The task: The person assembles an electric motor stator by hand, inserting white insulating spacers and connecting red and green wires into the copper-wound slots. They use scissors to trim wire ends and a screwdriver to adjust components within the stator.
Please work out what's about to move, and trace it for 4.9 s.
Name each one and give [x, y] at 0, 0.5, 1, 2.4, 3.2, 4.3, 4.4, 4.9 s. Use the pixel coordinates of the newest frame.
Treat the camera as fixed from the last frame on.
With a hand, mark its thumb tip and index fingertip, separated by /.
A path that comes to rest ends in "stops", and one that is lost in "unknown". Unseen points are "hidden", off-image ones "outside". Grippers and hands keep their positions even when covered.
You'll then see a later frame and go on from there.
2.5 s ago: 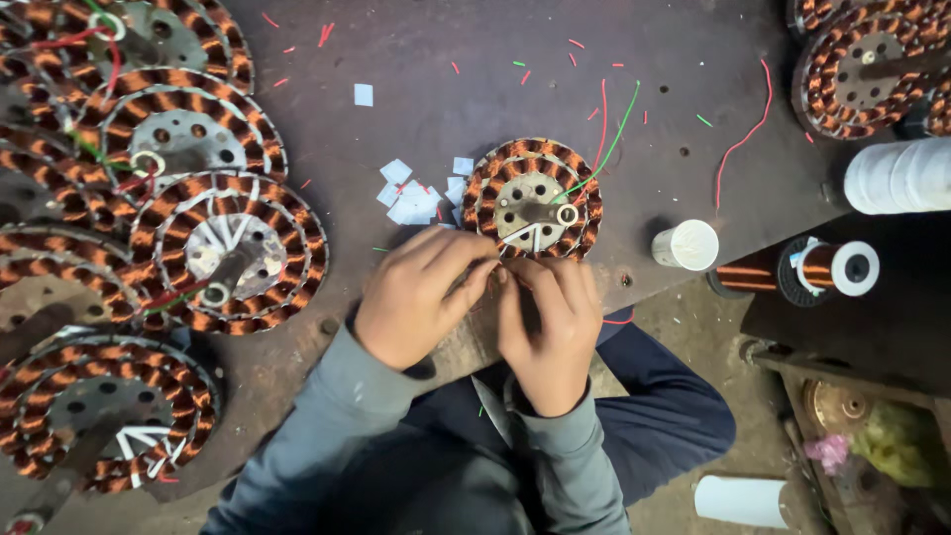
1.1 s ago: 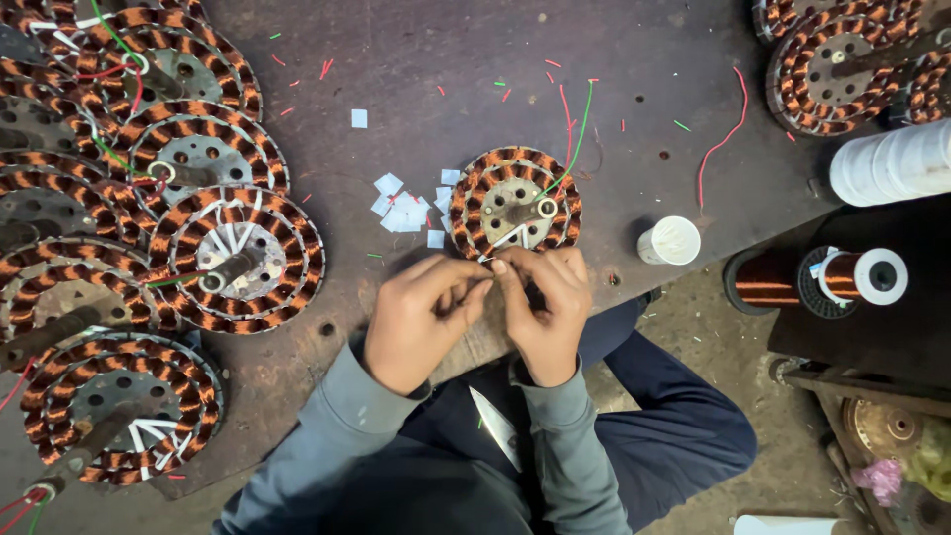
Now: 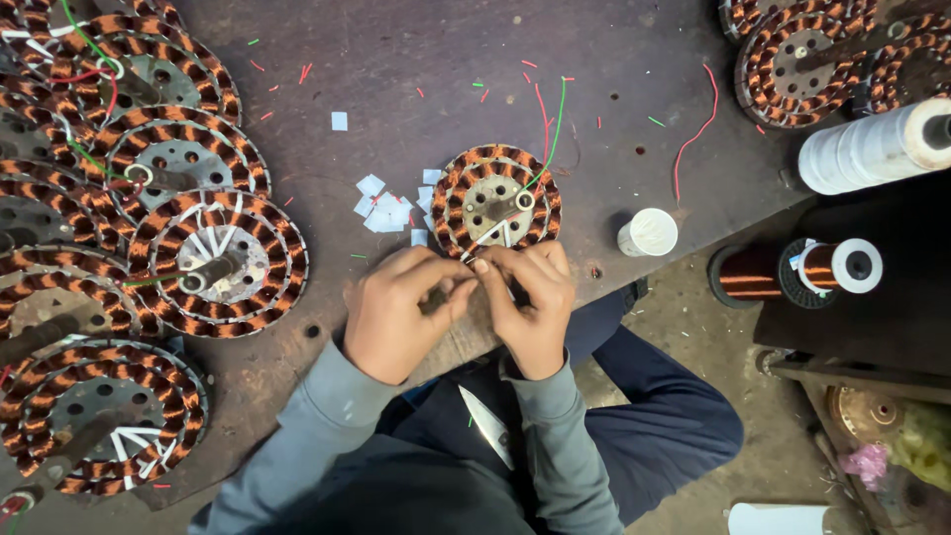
left hand: [472, 285]/[463, 269] [471, 288]/[462, 275] [464, 276]/[454, 259] [467, 282]/[458, 266] [472, 266]/[465, 246] [466, 261]/[461, 243] stops

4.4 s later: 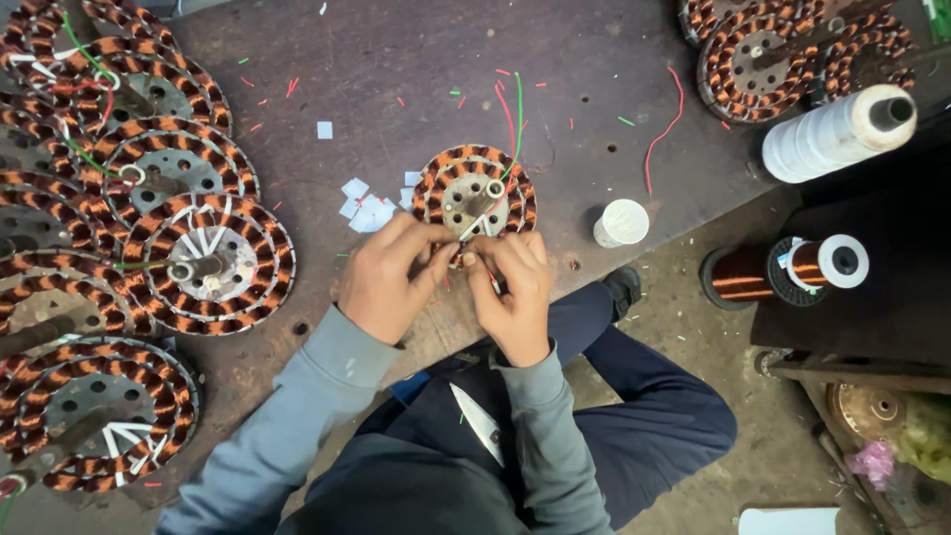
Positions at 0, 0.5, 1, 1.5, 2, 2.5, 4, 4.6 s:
large steel scissors: [490, 434] [490, 434] [490, 434] [490, 434] [490, 434] [490, 434] [497, 437] [550, 509]
red lead wire: [495, 282] [497, 282] [496, 282] [497, 275] [505, 281] [524, 268] [510, 304] [508, 312]
left hand: [450, 253]/[446, 239] [452, 257]/[445, 242] [455, 265]/[449, 249] [458, 275]/[452, 257] [462, 278]/[459, 250] [482, 256]/[475, 236] [459, 251]/[455, 233] [451, 267]/[451, 256]
right hand: [469, 260]/[472, 250] [470, 258]/[473, 251] [470, 257]/[472, 249] [474, 257]/[475, 249] [481, 264]/[484, 254] [496, 250]/[502, 242] [561, 505]/[571, 485] outside

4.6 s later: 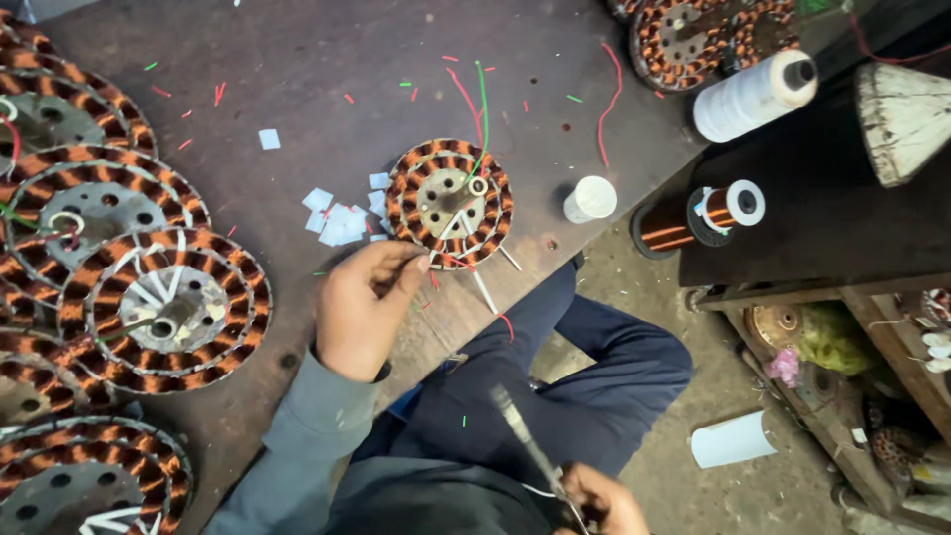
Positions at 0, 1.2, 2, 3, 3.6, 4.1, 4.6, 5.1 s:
copper-wound motor stator: [449, 202] [449, 202] [449, 202] [443, 220] [432, 218] stops
large steel scissors: [547, 468] [485, 396] [514, 467] [500, 486] stops
red lead wire: [489, 299] [490, 307] [496, 312] [547, 210] [595, 194] [617, 299] [612, 316] [611, 297]
white insulating sleeve: [484, 290] [484, 290] [484, 290] hidden hidden hidden [475, 277] [481, 271]
left hand: [423, 265]/[419, 253] [423, 281]/[422, 270] [435, 269]/[426, 257] [432, 270]/[441, 253] [435, 276]/[453, 258] [434, 274]/[452, 257] [448, 278]/[449, 261] [439, 273]/[449, 262]
right hand: [557, 523]/[571, 498] [467, 453]/[514, 448] [564, 509]/[551, 477] [512, 270]/[497, 236] [520, 268]/[490, 237] [514, 295]/[495, 273] [497, 298]/[482, 277] [493, 291]/[491, 274]

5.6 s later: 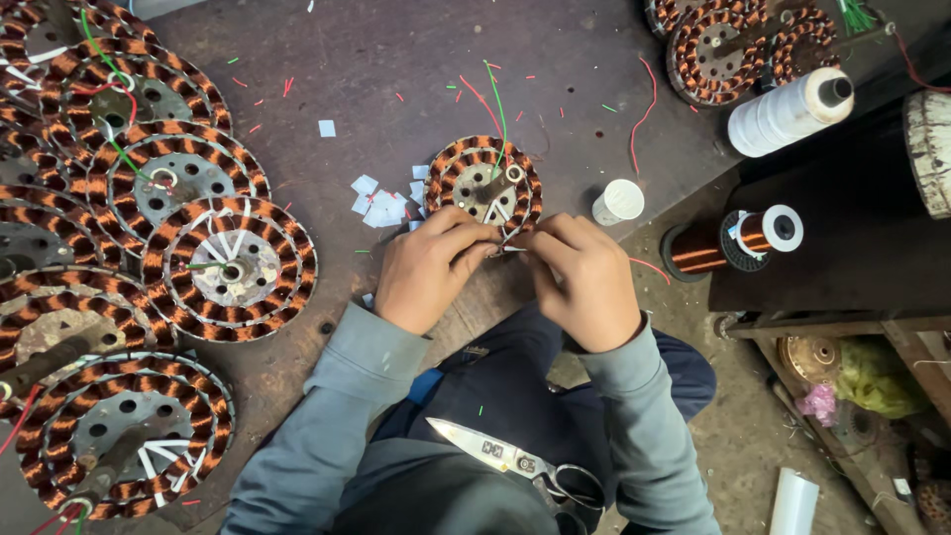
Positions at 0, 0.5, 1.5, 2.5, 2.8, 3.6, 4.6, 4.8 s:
red lead wire: [642, 263] [635, 280] [551, 257] [543, 292] [568, 282] [487, 298] [514, 267] [514, 269]
left hand: [493, 251]/[492, 236] [490, 252]/[495, 232] [488, 254]/[491, 226] [493, 249]/[487, 238] [489, 242]/[489, 238] [481, 257]/[493, 230] [472, 255]/[489, 223] [471, 255]/[487, 223]
right hand: [530, 262]/[523, 245] [514, 263]/[523, 245] [530, 254]/[544, 244] [535, 332]/[541, 315] [584, 298]/[586, 285] [503, 288]/[506, 280] [524, 268]/[519, 263] [528, 267]/[528, 254]

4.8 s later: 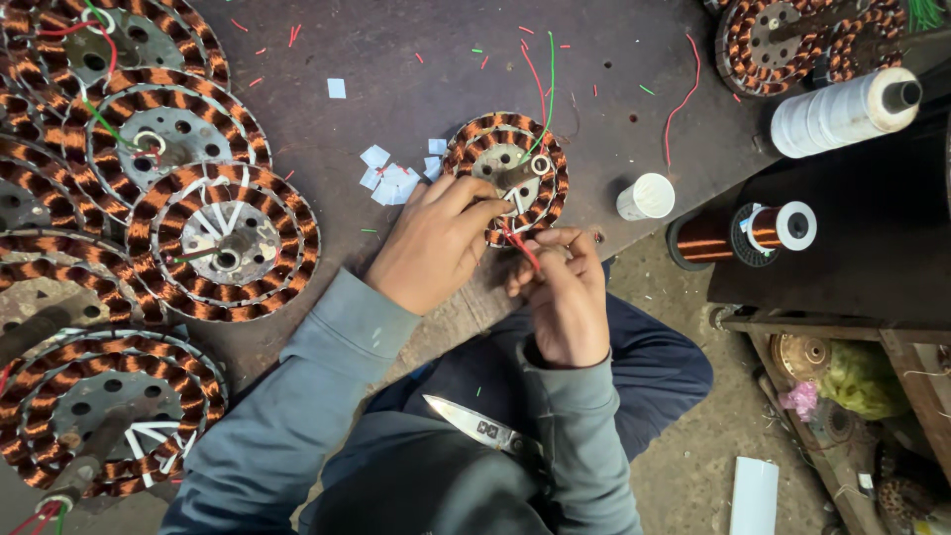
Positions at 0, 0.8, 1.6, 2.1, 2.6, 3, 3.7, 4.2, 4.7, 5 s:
red lead wire: [526, 254] [500, 263] [493, 261] [518, 207] [517, 210] [515, 211] [542, 209] stops
left hand: [481, 236]/[504, 202] [474, 239]/[516, 205] [499, 221]/[511, 199] [496, 199]/[501, 183] [483, 226]/[492, 205] [481, 266]/[493, 242] [475, 248]/[480, 227] stops
right hand: [541, 254]/[543, 240] [506, 248]/[526, 247] [508, 242]/[523, 248] [518, 219]/[529, 198] [524, 218]/[532, 200] [533, 211]/[535, 199] [571, 202]/[568, 203] stops

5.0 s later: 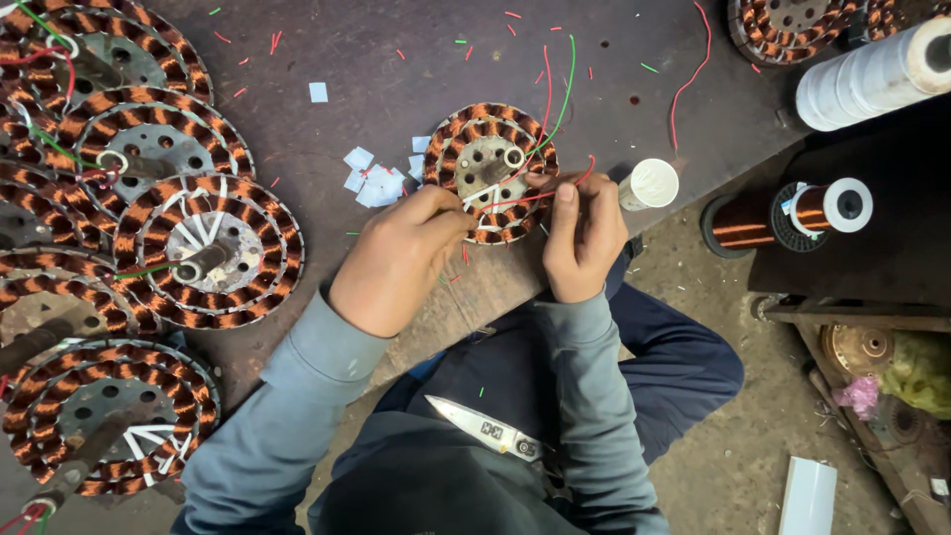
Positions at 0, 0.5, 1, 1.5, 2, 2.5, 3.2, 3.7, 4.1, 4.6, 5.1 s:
copper-wound motor stator: [490, 172] [493, 172] [502, 175] [513, 172] [517, 178] [502, 181] stops
red lead wire: [535, 196] [528, 198] [528, 199] [536, 191] [559, 187] [543, 172] [549, 172] [554, 172] [555, 170] [561, 171] [554, 167]
left hand: [460, 240]/[468, 224] [445, 227]/[446, 214] [448, 208]/[440, 196] [459, 198]/[447, 188] [450, 211]/[474, 193] [465, 243]/[461, 225] [461, 235]/[456, 220] [459, 233]/[470, 217] [462, 229]/[466, 204] [462, 230]/[456, 215] [468, 218]/[460, 206]
right hand: [567, 186]/[565, 186] [564, 188]/[565, 193] [565, 189]/[568, 196] [571, 189]/[572, 195] [589, 179]/[583, 184] [579, 150]/[575, 156] [585, 151]/[580, 150] [596, 144]/[587, 153] [599, 147]/[589, 155] [607, 147]/[596, 154] [592, 152]/[600, 144]

